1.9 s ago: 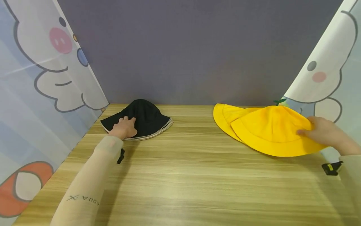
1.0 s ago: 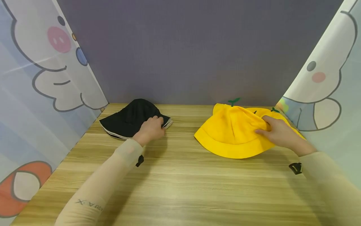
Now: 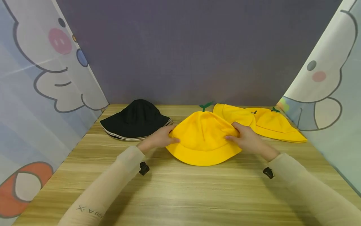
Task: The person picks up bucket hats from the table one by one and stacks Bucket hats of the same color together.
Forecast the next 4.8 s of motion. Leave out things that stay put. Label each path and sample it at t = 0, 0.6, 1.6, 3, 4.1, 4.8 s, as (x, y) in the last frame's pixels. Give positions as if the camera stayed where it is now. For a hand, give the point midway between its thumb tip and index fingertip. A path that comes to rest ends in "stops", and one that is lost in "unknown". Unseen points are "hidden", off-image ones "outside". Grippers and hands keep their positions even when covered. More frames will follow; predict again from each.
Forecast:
yellow bucket hat with green sprout: (203, 138) (199, 149) (195, 151) (200, 153) stops
yellow bucket hat with green sprout: (237, 117) (237, 117) (237, 117) (235, 123) (241, 124) (239, 130)
left hand: (179, 137) (173, 144) (178, 151) stops
right hand: (229, 136) (224, 145) (222, 150) (250, 137) (259, 129) (265, 135)

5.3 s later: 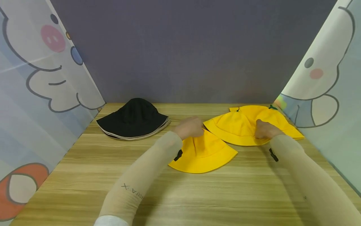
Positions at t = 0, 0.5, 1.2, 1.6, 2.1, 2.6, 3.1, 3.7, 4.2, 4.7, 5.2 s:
yellow bucket hat with green sprout: (238, 128) (238, 128) (238, 127) (238, 124) (225, 124) (210, 132) (199, 143) (196, 149) stops
left hand: (200, 134) (213, 123) (219, 119) (218, 118) (200, 120) (184, 130) (170, 141) (164, 149) (168, 146) (177, 144) (184, 153)

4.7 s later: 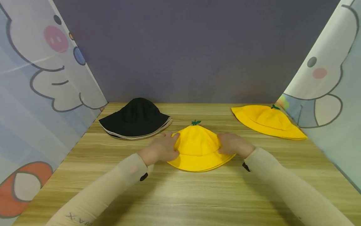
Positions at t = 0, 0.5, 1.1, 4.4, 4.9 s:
yellow bucket hat with green sprout: (197, 147) (197, 147) (197, 147) (211, 154) (211, 154)
left hand: (178, 144) (185, 153) (185, 153) (184, 154) (183, 155)
right hand: (218, 146) (219, 147) (229, 142) unknown

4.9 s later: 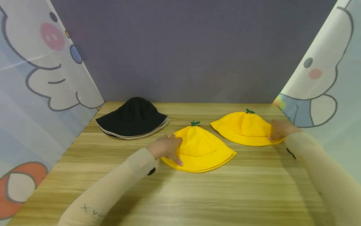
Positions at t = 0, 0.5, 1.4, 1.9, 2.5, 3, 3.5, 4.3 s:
yellow bucket hat with green sprout: hidden (243, 131) (245, 131) (245, 131) (244, 130) (236, 128) (226, 127) (205, 133)
left hand: (181, 155) (202, 146) (221, 129) (223, 126) (222, 120) (213, 119) (201, 122) (178, 129)

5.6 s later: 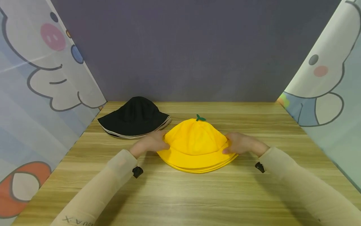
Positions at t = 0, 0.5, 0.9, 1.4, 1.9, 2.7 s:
yellow bucket hat with green sprout: (197, 144) (197, 144) (197, 144) (197, 144) (200, 141) (208, 129)
left hand: (166, 141) (173, 140) (183, 150) (184, 152) (190, 148) (198, 136)
right hand: (224, 150) (220, 145) (210, 151) (208, 154) (211, 150) (219, 137)

